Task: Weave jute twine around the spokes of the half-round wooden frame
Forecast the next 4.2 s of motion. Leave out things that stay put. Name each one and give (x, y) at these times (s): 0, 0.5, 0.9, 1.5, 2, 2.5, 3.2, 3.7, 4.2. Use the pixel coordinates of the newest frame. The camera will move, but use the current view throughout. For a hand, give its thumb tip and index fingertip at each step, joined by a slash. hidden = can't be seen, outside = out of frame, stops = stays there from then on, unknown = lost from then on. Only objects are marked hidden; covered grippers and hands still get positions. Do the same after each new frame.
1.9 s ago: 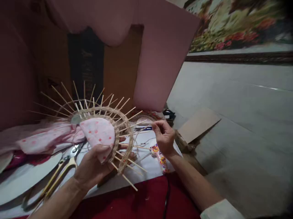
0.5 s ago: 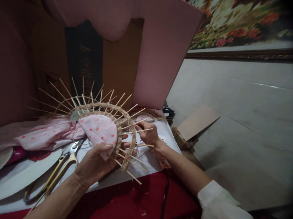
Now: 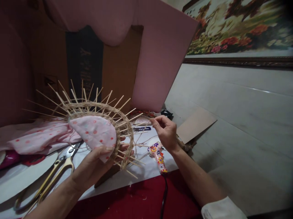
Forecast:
half-round spoked frame with pink dotted fabric: (103, 130) (105, 130) (103, 130) (108, 133) (110, 133) (112, 134) (118, 139) (119, 140) (120, 141)
jute twine strand: (144, 119) (136, 126) (143, 120) (135, 125) (146, 122) (134, 130) (137, 124) (145, 117) (140, 120)
left hand: (115, 148)/(124, 143) (118, 150)/(128, 148) (113, 149)/(124, 143) (115, 155)/(129, 149) (118, 155)/(130, 150) (119, 154)/(132, 150) (117, 165)/(132, 168) unknown
right hand: (151, 119)/(153, 124) (139, 121)/(139, 127) (149, 116)/(150, 120) (130, 126)/(135, 130) (151, 113)/(154, 114) (139, 131)/(134, 133) (137, 127)/(139, 127) (147, 111)/(150, 115) (142, 119)/(144, 117)

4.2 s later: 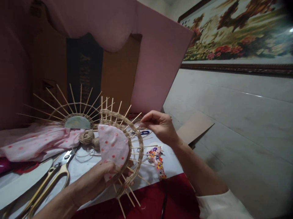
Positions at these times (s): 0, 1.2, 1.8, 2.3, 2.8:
half-round spoked frame with pink dotted fabric: (119, 147) hidden (116, 166) (115, 173) (113, 179)
jute twine strand: (139, 125) (130, 129) (127, 132) stops
right hand: (141, 124)/(143, 122) (129, 137)/(133, 134) (120, 140)/(125, 139) (120, 143)/(123, 139) (122, 136)/(125, 138)

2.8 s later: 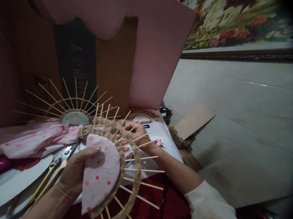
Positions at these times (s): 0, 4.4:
half-round spoked frame with pink dotted fabric: (112, 173) (116, 178)
jute twine strand: (124, 127) (117, 128)
left hand: (102, 153)/(103, 148) (117, 162)/(114, 160)
right hand: (120, 131)/(124, 132) (116, 125)/(121, 124)

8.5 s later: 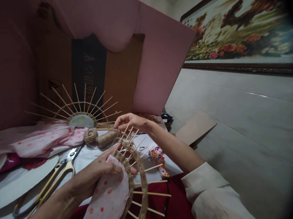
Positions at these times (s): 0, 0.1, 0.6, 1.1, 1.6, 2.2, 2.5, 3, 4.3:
jute twine strand: (116, 131) (118, 133) (126, 135) (128, 132) (130, 128) (130, 146) (129, 146) (133, 141) (125, 138)
left hand: (122, 169)/(126, 143) (122, 169)/(128, 142) (127, 160)/(126, 141) (128, 159)/(125, 136) (128, 158)/(123, 134) stops
right hand: (117, 130)/(117, 128) (120, 133)/(120, 131) (128, 142)/(127, 139) (129, 139)/(127, 139) (131, 124)/(133, 125) (134, 148)/(132, 149) (133, 149)/(131, 150) (139, 141)/(137, 144) (127, 140)/(128, 139)

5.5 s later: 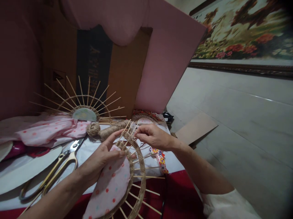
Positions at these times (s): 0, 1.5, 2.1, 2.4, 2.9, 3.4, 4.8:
half-round spoked frame with pink dotted fabric: (120, 184) (122, 182) (117, 181) (116, 174) (117, 180) (118, 182) (120, 184)
jute twine strand: (133, 136) (135, 138) (129, 133) (126, 129) (124, 126) (130, 125) (125, 125)
left hand: (128, 152)/(125, 130) (129, 151)/(126, 130) (126, 137)/(124, 130) (126, 132)/(127, 125) (126, 127)/(125, 130) stops
right hand: (137, 136)/(135, 141) (140, 133)/(140, 136) (133, 131)/(133, 134) (129, 130)/(129, 132) (127, 126)/(126, 128) (140, 117)/(139, 119) (127, 126)/(125, 125)

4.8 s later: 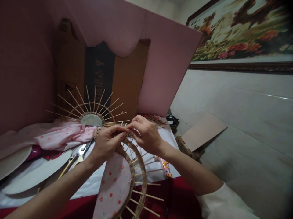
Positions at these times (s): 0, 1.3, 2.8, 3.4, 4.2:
half-round spoked frame with pink dotted fabric: (123, 184) (121, 181) (129, 177) stops
jute twine strand: (128, 129) (156, 126) (135, 131) (134, 130) (139, 128)
right hand: (129, 129)/(128, 129) (196, 113)/(191, 116) (138, 130)/(136, 132) (137, 131)/(135, 133) (154, 119)/(153, 121)

